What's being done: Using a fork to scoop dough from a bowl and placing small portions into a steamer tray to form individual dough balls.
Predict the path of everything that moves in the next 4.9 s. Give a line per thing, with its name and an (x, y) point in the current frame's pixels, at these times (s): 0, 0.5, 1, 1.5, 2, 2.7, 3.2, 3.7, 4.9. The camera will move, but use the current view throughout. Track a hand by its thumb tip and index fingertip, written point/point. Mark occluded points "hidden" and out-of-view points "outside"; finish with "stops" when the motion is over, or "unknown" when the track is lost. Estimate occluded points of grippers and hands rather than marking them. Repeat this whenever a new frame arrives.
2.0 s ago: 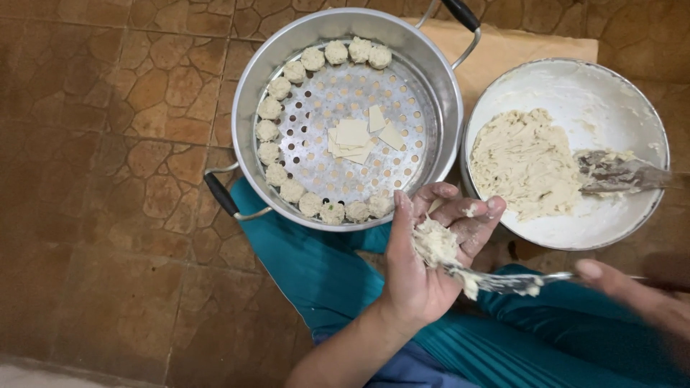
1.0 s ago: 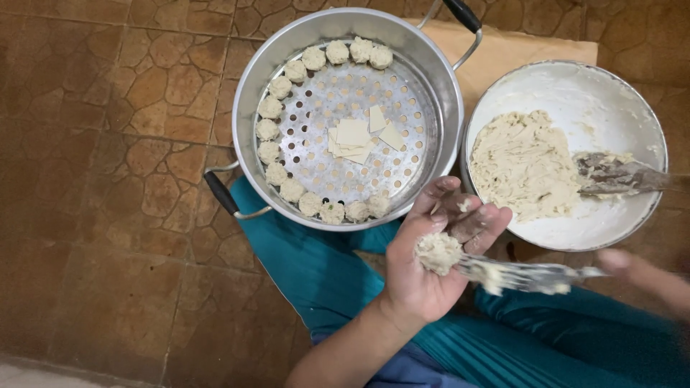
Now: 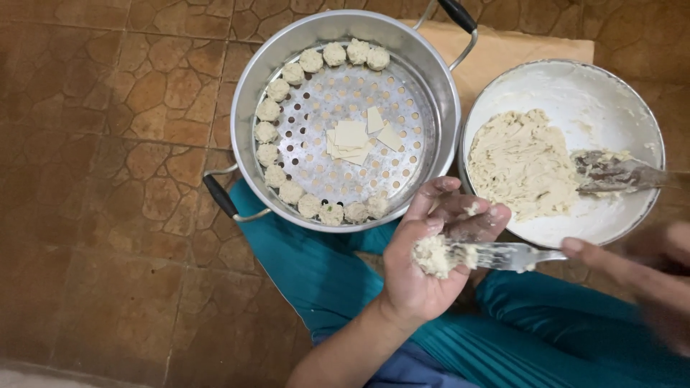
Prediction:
small ball of dough: (433, 255) (430, 247) (435, 247) (449, 255) (450, 256) (447, 255) (439, 244) (434, 245) (430, 245)
left hand: (441, 223)/(455, 189) (401, 194)/(441, 183) (425, 191)/(462, 185) (457, 214)/(468, 192) (449, 208)/(470, 195) (440, 206)/(463, 197) (414, 194)/(460, 187) (421, 197)/(449, 189) (394, 196)/(448, 187)
right hand: (596, 276)/(571, 227) (600, 303)/(574, 246) (582, 264)/(587, 253) (587, 306)/(570, 249) (601, 300)/(588, 262) (602, 276)/(569, 246) (632, 260)/(580, 231) (614, 270)/(577, 232) (592, 242)/(579, 238)

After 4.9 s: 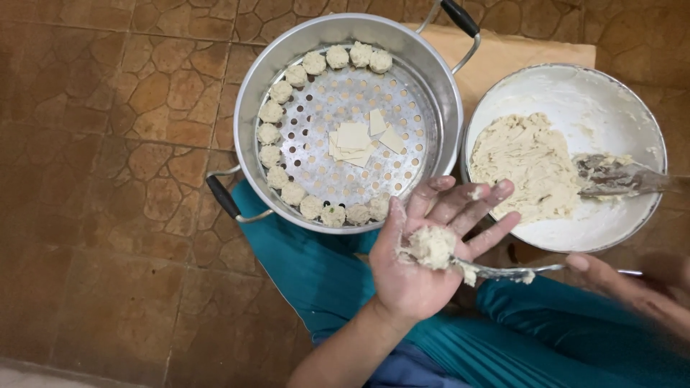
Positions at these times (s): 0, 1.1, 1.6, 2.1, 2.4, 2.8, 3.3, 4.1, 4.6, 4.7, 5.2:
metal fork: (550, 268) (536, 277) (563, 303) (547, 268) (540, 262) (547, 257) (564, 254) (544, 257) (575, 247) (567, 253) (544, 250)
left hand: (397, 198)/(450, 190) (429, 201)/(456, 194) (411, 200)/(445, 189) (421, 204)/(453, 191) (420, 204)/(456, 193) (386, 199)/(459, 188) (424, 194)/(445, 182) (394, 187)/(448, 186) (426, 198)/(449, 188) (425, 198)/(459, 190) (416, 196)/(464, 194)
right hand: (593, 245)/(580, 241) (596, 304)/(579, 284) (587, 290)/(603, 290) (615, 305)/(601, 257) (599, 286)/(566, 253) (620, 274)/(576, 239) (590, 246)/(601, 210) (612, 274)/(577, 241) (604, 230)/(618, 212) (622, 260)/(619, 221) (619, 263)/(570, 231)

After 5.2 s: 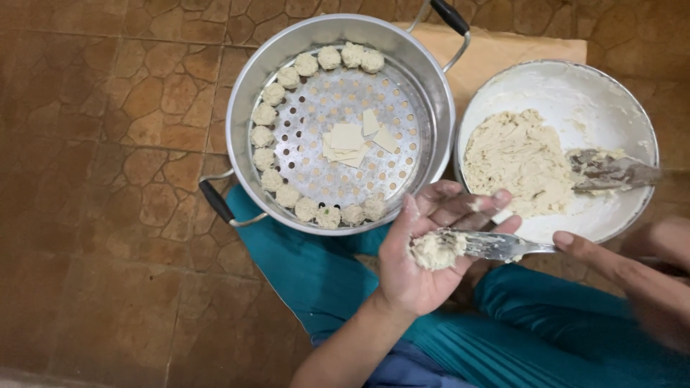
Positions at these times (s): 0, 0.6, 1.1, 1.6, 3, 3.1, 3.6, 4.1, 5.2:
metal fork: (539, 248) (588, 172) (540, 196) (547, 184) (517, 236) (515, 237) (510, 244) (541, 255) (545, 253)
small ball of dough: (436, 250) (419, 230) (421, 232) (409, 225) (428, 251) (427, 252) (428, 256) (425, 258) (421, 257)
left hand: (409, 197)/(457, 194) (401, 190)/(431, 178) (405, 190)/(429, 180) (391, 185)/(415, 172) (427, 213)/(442, 198) (425, 213)/(443, 198) (425, 217)/(447, 202) (399, 205)/(451, 202) (384, 205)/(440, 199)
right hand: (614, 260)/(564, 229) (626, 176)/(614, 178) (556, 200)/(552, 201) (564, 185)/(548, 188) (586, 236)/(527, 221) (588, 241)/(526, 225) (584, 253)/(526, 230) (563, 273)/(550, 240) (565, 235)/(583, 204)

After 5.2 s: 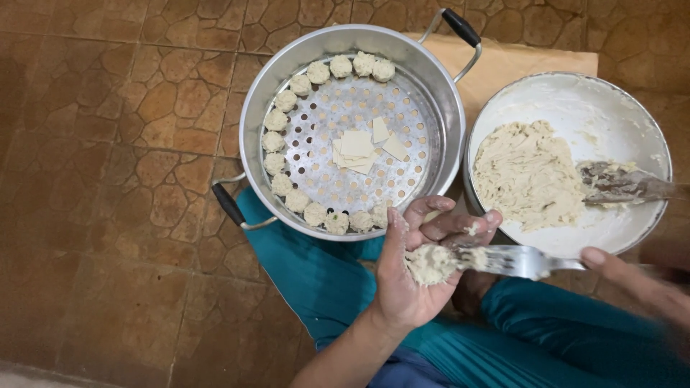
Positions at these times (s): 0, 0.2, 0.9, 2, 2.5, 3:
metal fork: (555, 264) (540, 267) (552, 264) (573, 271) (556, 269) (542, 254)
left hand: (394, 211)/(450, 206) (393, 213)/(451, 209) (407, 212)/(467, 207) (415, 210)/(460, 200) (405, 210)/(439, 202) (410, 206)/(461, 199)
right hand: (575, 246)/(594, 215) (593, 278)/(557, 232) (569, 241)/(594, 217) (597, 269)/(589, 255) (577, 264)/(590, 243) (575, 269)/(609, 305)

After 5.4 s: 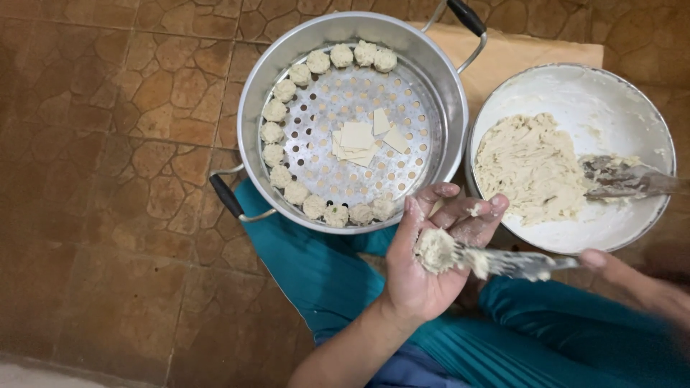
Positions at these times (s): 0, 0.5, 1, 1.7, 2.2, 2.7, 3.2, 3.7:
metal fork: (561, 263) (560, 256) (562, 261) (551, 272) (554, 267) (557, 248) (562, 247) (530, 277)
small ball of dough: (436, 250) (431, 247) (429, 245) (447, 249) (448, 249) (452, 255) (442, 252) (439, 248)
left hand: (411, 203)/(452, 199) (410, 198)/(449, 192) (398, 194)/(447, 191) (415, 200)/(469, 197) (417, 198)/(473, 199) (422, 199)/(479, 201) (400, 201)/(462, 201) (398, 198)/(456, 196)
right hand: (584, 260)/(578, 210) (629, 274)/(593, 231) (573, 249)/(593, 232) (563, 288)/(567, 258) (562, 254)/(594, 239) (576, 252)/(574, 228) (595, 278)/(583, 221) (553, 291)/(611, 327)

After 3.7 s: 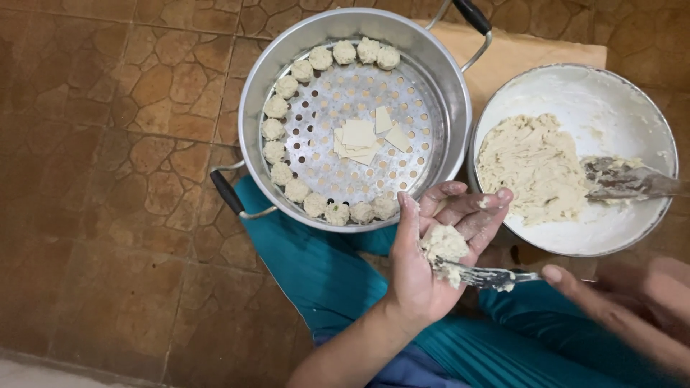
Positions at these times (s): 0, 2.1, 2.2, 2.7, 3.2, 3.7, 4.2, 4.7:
metal fork: (533, 276) (552, 255) (561, 254) (566, 247) (551, 248) (555, 244) (551, 244) (552, 250)
small ball of dough: (444, 246) (456, 256) (458, 254) (457, 253) (445, 248) (447, 243) (441, 236) (434, 225)
left hand: (404, 194)/(463, 193) (437, 210)/(486, 208) (438, 209)/(490, 206) (432, 205)/(489, 205) (406, 196)/(479, 199) (434, 199)/(470, 194) (431, 200)/(467, 191) (401, 190)/(457, 188)
right hand: (556, 291)/(613, 328) (645, 283)/(576, 241) (610, 286)/(585, 241) (611, 277)/(607, 236) (618, 275)/(591, 230) (600, 242)/(587, 227) (592, 262)/(602, 263) (626, 276)/(587, 232)

